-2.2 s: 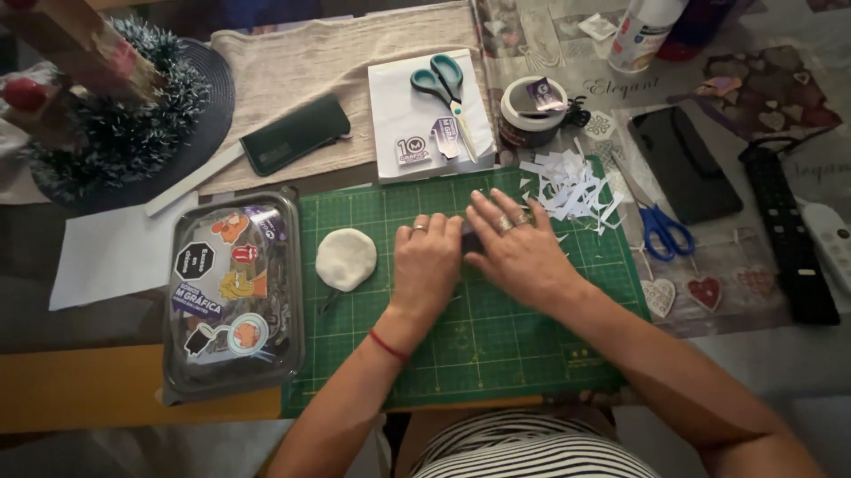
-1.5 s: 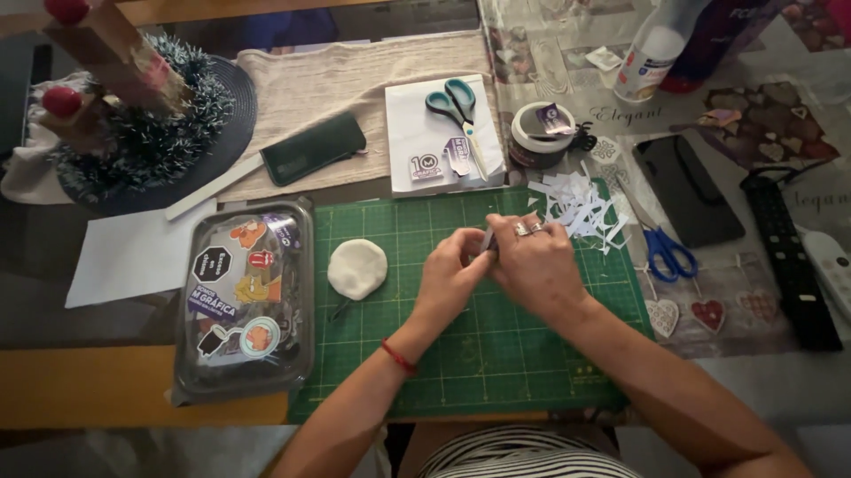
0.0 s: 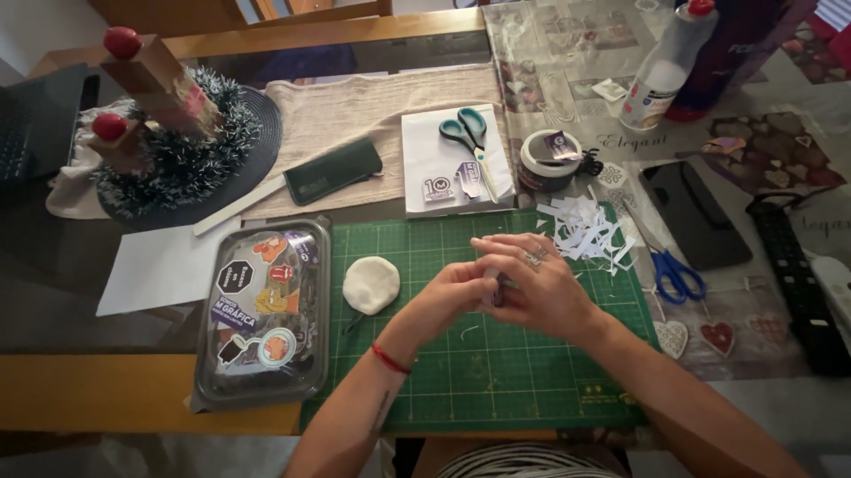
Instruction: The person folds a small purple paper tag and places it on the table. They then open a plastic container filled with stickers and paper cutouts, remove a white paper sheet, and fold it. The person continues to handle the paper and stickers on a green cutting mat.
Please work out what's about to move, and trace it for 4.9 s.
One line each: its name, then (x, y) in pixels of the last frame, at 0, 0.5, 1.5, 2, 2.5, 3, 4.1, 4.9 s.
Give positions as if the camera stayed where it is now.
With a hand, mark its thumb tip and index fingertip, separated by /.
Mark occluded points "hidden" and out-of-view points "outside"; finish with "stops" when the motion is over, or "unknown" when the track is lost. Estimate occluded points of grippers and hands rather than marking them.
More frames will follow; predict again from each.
small stack of purple paper tags: (499, 288) (484, 273) (481, 269) (482, 268) (482, 268) (485, 272) (491, 281) (495, 264)
left hand: (502, 282)/(508, 281) (505, 269)/(508, 274) (496, 263)/(507, 267) (494, 261)/(509, 263) (498, 262)/(511, 265) (502, 268)/(512, 271) (502, 280)/(509, 282) (504, 278)/(500, 272)
right hand: (474, 307)/(477, 264) (476, 306)/(478, 246) (485, 295)/(485, 246) (486, 294)/(486, 247) (485, 293)/(485, 246) (485, 296)/(483, 249) (483, 308)/(482, 258) (494, 285)/(490, 247)

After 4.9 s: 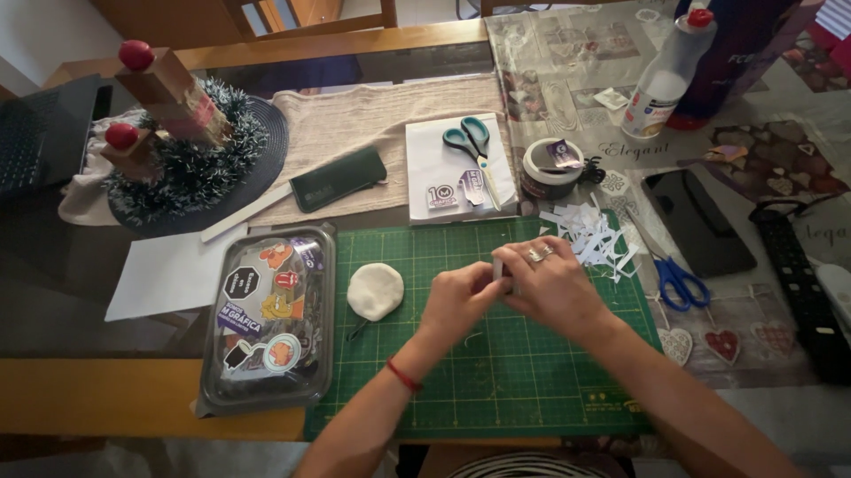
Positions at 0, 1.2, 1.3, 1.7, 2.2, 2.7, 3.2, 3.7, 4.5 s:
small stack of purple paper tags: (499, 270) (496, 266) (495, 265) (493, 268) (493, 267) (482, 200) (419, 187) (416, 194) (417, 194)
left hand: (508, 283)/(504, 277) (500, 273)/(502, 274) (501, 274)/(503, 271) (500, 275)/(503, 272) (497, 272)/(504, 273) (467, 338)/(456, 298) (433, 361)/(436, 335) (432, 364)/(437, 338) (308, 336)/(263, 303)
right hand: (498, 291)/(494, 253) (498, 287)/(496, 246) (501, 291)/(495, 246) (500, 282)/(492, 247) (499, 289)/(492, 251) (475, 226)/(469, 186) (414, 209)/(411, 178) (412, 212)/(412, 191) (325, 230)/(329, 234)

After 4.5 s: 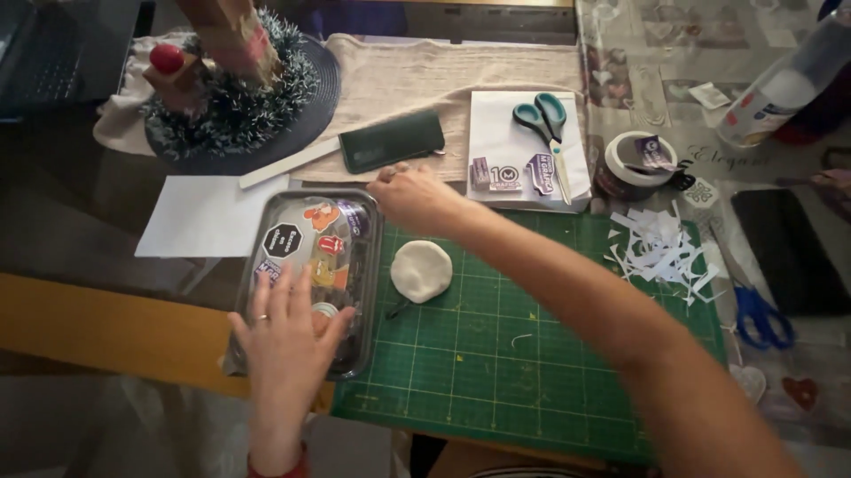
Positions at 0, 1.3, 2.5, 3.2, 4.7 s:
clear plastic lid with stickers: (308, 279) (316, 276) (495, 333) stops
black plastic tray full of stickers: (310, 284) (317, 281) (494, 338) stops
round white pad: (422, 271) (422, 271) (422, 271) (417, 224) (364, 247)
stack of white paper sheets: hidden hidden (508, 292) (526, 308) (582, 328)
left hand: (352, 310)/(307, 267) (331, 305)/(288, 262) (433, 299)/(447, 276) (425, 249)/(431, 230) (602, 422)/(593, 420)
right hand: (380, 198)/(381, 203) (377, 200)/(385, 198) (595, 273)/(601, 277) (633, 353)/(637, 349) (615, 427)/(609, 413)

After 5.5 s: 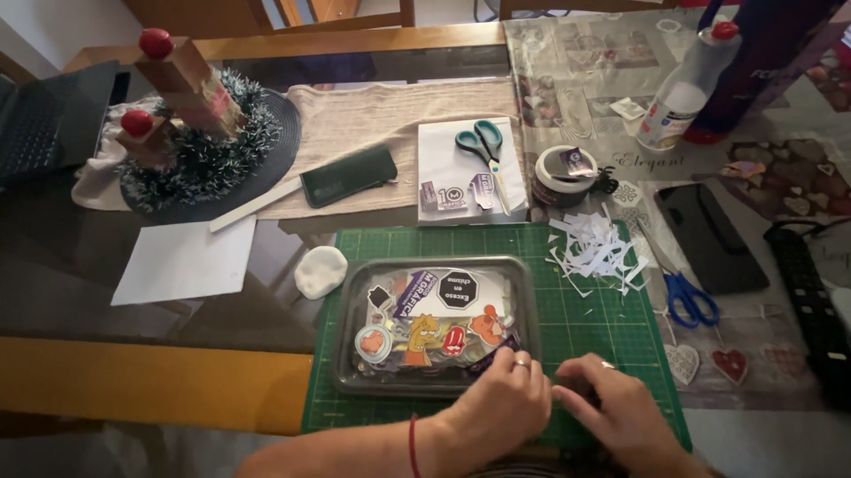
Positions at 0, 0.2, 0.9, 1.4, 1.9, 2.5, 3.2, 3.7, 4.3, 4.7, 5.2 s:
clear plastic lid with stickers: (436, 325) (439, 326) (457, 307) (427, 263) (299, 233) (225, 264) (366, 324) (429, 341) (507, 373) (517, 349) (522, 334)
black plastic tray full of stickers: (436, 331) (440, 331) (466, 333) (472, 314) (456, 321) (485, 328) (554, 325) (577, 299) (605, 267) (402, 310) (349, 307)
stack of white paper sheets: (449, 293) (453, 295) (449, 281) (445, 267) (445, 267) (424, 279) (490, 285) (513, 259) (534, 234) (366, 322) (320, 331)
left hand: (539, 383)/(526, 390) (538, 381)/(529, 391) (550, 348)/(517, 374) (471, 319)/(455, 346) (226, 270)/(236, 298) (86, 256)/(104, 283) (306, 245)/(309, 250) (383, 268)/(377, 245) (429, 248)/(427, 238) (350, 273)/(366, 274) (294, 283)/(315, 289)
right hand: (555, 395)/(558, 380) (550, 391)/(551, 408) (568, 372)/(552, 355) (557, 386)/(537, 388) (584, 379)/(582, 387) (594, 356)/(601, 366) (670, 340)/(674, 331) unknown

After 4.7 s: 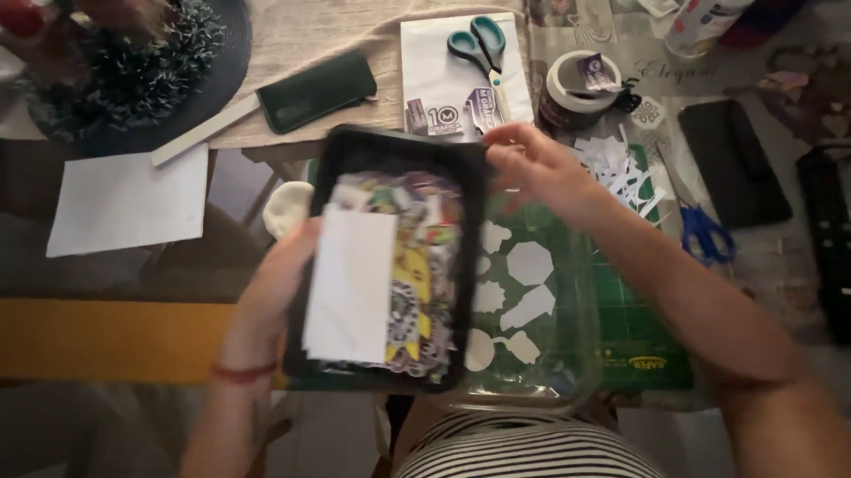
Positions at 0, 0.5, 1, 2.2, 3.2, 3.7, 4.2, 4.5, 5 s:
clear plastic lid with stickers: (519, 295) (522, 276) (530, 271) (533, 278) stops
black plastic tray full of stickers: (392, 260) (332, 253) (353, 259) (366, 269) stops
stack of white paper sheets: (351, 284) (296, 283) (330, 278) (338, 273) (444, 235) (575, 251) (580, 243) (574, 243) (596, 207)
left hand: (326, 214)/(346, 213) (259, 226)/(287, 231) (310, 222)/(285, 208) (361, 268)/(345, 225) (411, 238)/(409, 195) (510, 245)/(516, 225) (520, 212)/(536, 212) (526, 203)/(538, 208) (518, 207)/(515, 211)
right hand: (488, 155)/(482, 135) (532, 185)/(521, 187) (525, 190)/(509, 188) (536, 257)/(520, 236) (546, 243)/(535, 209) (536, 243)/(529, 246) (541, 221)/(562, 178) (544, 208)/(551, 183) (589, 168)/(588, 166)

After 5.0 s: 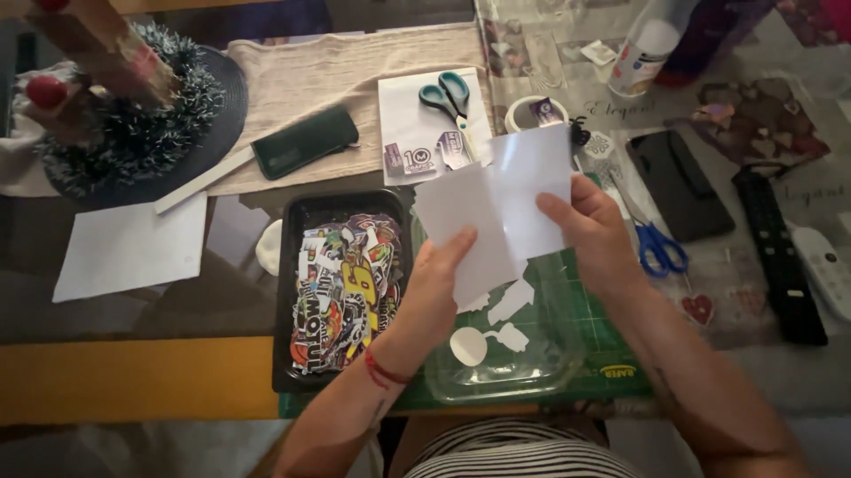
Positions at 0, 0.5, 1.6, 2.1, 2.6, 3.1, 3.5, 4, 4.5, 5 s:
stack of white paper sheets: (495, 212) (492, 217) (494, 224) (494, 222) (512, 231) (529, 233) (492, 245) (501, 229) (487, 237) (490, 251)
left hand: (475, 230)/(477, 234) (488, 225)/(485, 217) (489, 225)/(496, 228) (483, 219)/(484, 221) (500, 243)/(515, 211) (466, 209)/(502, 194) (479, 235)/(500, 233) (495, 241)/(504, 232) (491, 241)/(486, 216) (491, 253)/(505, 240)
right hand: (535, 192)/(536, 191) (517, 219)/(513, 201) (509, 230)/(504, 214) (514, 211)/(513, 204) (497, 243)/(484, 228) (535, 245)/(526, 240) (507, 246)/(484, 256) (501, 241)/(496, 222) (492, 243)/(483, 239) (499, 240)/(514, 246)

